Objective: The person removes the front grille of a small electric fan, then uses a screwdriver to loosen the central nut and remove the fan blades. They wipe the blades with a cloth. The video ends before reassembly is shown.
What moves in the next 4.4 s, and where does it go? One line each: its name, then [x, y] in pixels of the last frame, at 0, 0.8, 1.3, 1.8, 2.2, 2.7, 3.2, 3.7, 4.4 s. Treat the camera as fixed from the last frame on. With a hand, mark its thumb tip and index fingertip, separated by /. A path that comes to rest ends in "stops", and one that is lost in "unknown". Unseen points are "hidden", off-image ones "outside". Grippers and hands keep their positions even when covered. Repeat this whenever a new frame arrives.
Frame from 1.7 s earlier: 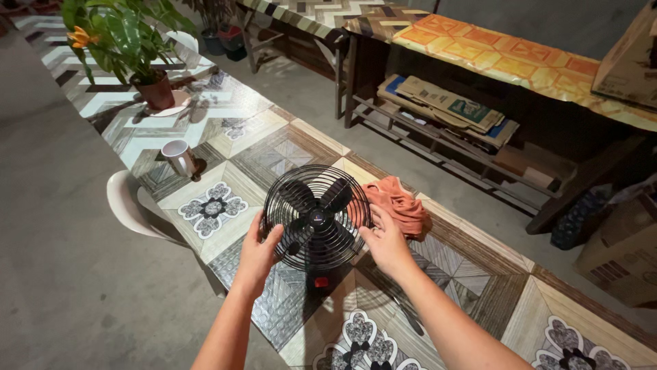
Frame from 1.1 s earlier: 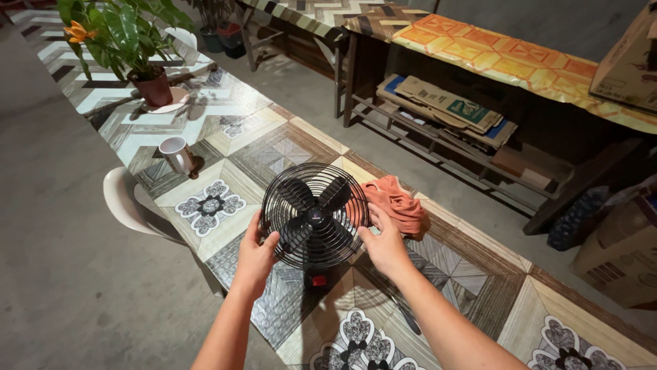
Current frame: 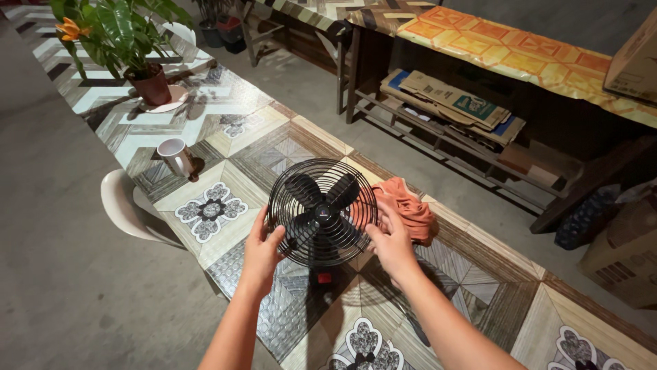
small black electric fan: [322, 215] [349, 219] [347, 218] [338, 207] stops
left hand: [281, 227]/[269, 204] [268, 204]/[299, 201] [259, 203]/[290, 198] [296, 221]/[285, 208] [292, 219]/[286, 208] [289, 217]/[285, 207] [237, 278]/[243, 271] [227, 302]/[240, 295] [244, 242]/[262, 237]
right hand: [369, 226]/[377, 202] [399, 219]/[380, 220] [397, 213]/[378, 214] [388, 211]/[390, 201] [381, 223]/[386, 213] [379, 226]/[386, 212] [338, 274]/[345, 249] stops

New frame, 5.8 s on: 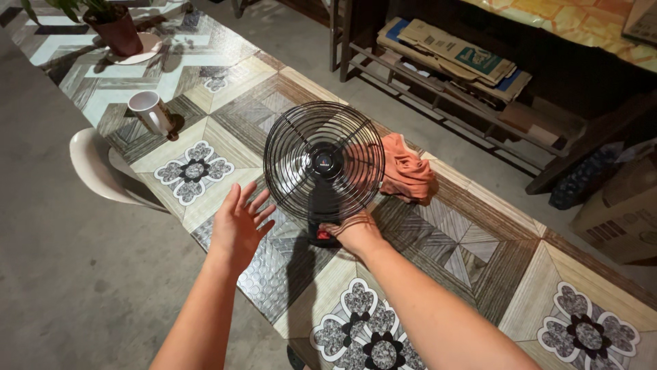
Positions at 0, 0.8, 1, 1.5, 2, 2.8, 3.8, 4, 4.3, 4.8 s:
left hand: [234, 186]/[256, 183] [251, 175]/[276, 177] [252, 176]/[277, 177] [271, 181]/[276, 173] [275, 176]/[272, 166] [275, 172]/[272, 162] [277, 146]/[278, 135] [262, 174]/[256, 167] [319, 231]/[333, 237] [347, 215]/[360, 218]
right hand: [321, 225]/[329, 199] [321, 226]/[328, 196] [319, 223]/[328, 193] [376, 185]/[374, 178] [381, 156]/[380, 141] [378, 157]/[381, 140] [365, 192]/[379, 176] [392, 207]/[395, 197] [401, 280]/[412, 270] [401, 255]/[405, 259]

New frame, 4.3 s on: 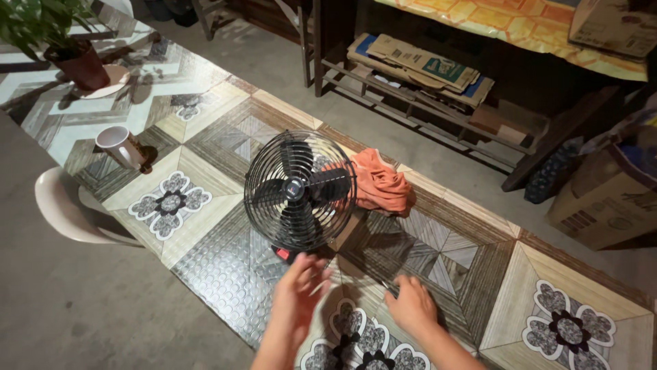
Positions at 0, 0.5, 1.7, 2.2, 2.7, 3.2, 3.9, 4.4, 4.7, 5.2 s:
black-handled screwdriver: [390, 288] hidden [345, 262] [348, 262] [355, 271] [359, 265] stops
left hand: [300, 257]/[315, 260] [326, 238]/[339, 240] [328, 240]/[338, 241] [328, 239]/[338, 240] [330, 234]/[342, 238] [333, 234]/[344, 236] stops
right hand: [388, 294]/[398, 283] [384, 271]/[389, 274] [348, 262]/[343, 276] [351, 265]/[346, 273] [353, 253]/[346, 265] [358, 246]/[347, 268] [358, 246]/[347, 271] [360, 243]/[348, 266] [353, 255]/[351, 265] [359, 247]/[351, 271]

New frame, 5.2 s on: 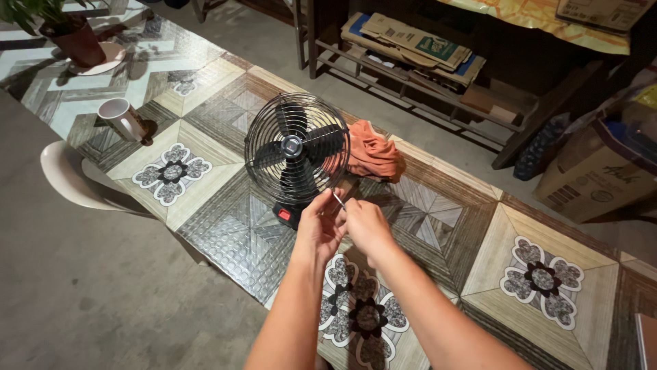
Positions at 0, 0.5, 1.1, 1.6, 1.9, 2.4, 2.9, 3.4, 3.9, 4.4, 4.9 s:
right hand: [347, 199]/[340, 222] [340, 201]/[351, 203] [356, 195]/[349, 214] [352, 204]/[350, 214] [353, 196]/[346, 216] [349, 204]/[355, 205] [351, 204]/[359, 206] [353, 202]/[346, 217] [348, 203]/[351, 213] [346, 202]/[350, 209] [353, 198]/[349, 214]

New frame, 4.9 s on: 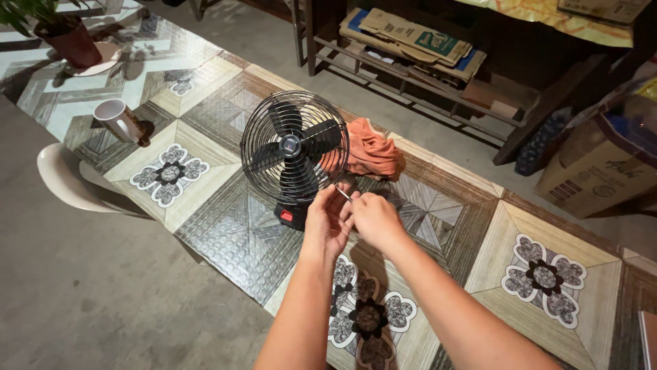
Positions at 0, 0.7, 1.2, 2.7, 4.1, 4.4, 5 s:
black-handled screwdriver: [348, 197] [353, 198] [346, 191] [347, 177] [385, 259] [379, 235] [391, 270]
right hand: [353, 198]/[350, 214] [349, 202]/[359, 203] [337, 200]/[344, 184] [346, 200]/[341, 188] [383, 262]/[384, 254] [373, 235]/[375, 223] [340, 189]/[334, 191]

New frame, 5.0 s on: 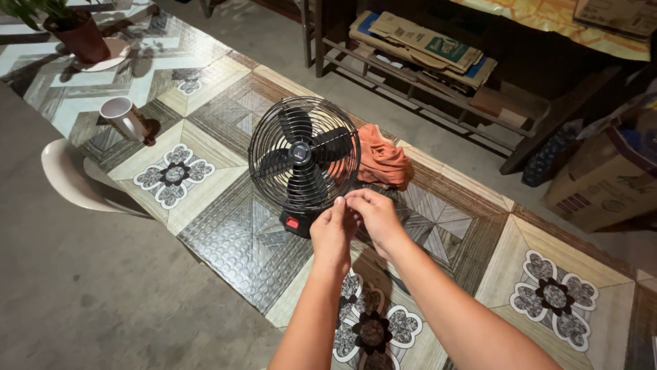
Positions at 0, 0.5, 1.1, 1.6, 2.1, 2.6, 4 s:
black-handled screwdriver: [398, 283] [398, 283] [398, 283] [390, 269] [389, 251] hidden hidden
left hand: [339, 200]/[352, 205] [338, 205]/[348, 206] [347, 217]/[349, 214] [363, 272]/[360, 277] [379, 280]/[380, 271] [380, 274]/[380, 270] [377, 255]/[382, 255]
right hand: [351, 198]/[345, 199] [349, 201]/[347, 204] [357, 212]/[353, 214] [394, 276]/[395, 266] [384, 255]/[384, 247] [386, 248]/[387, 250] [384, 262]/[385, 255]

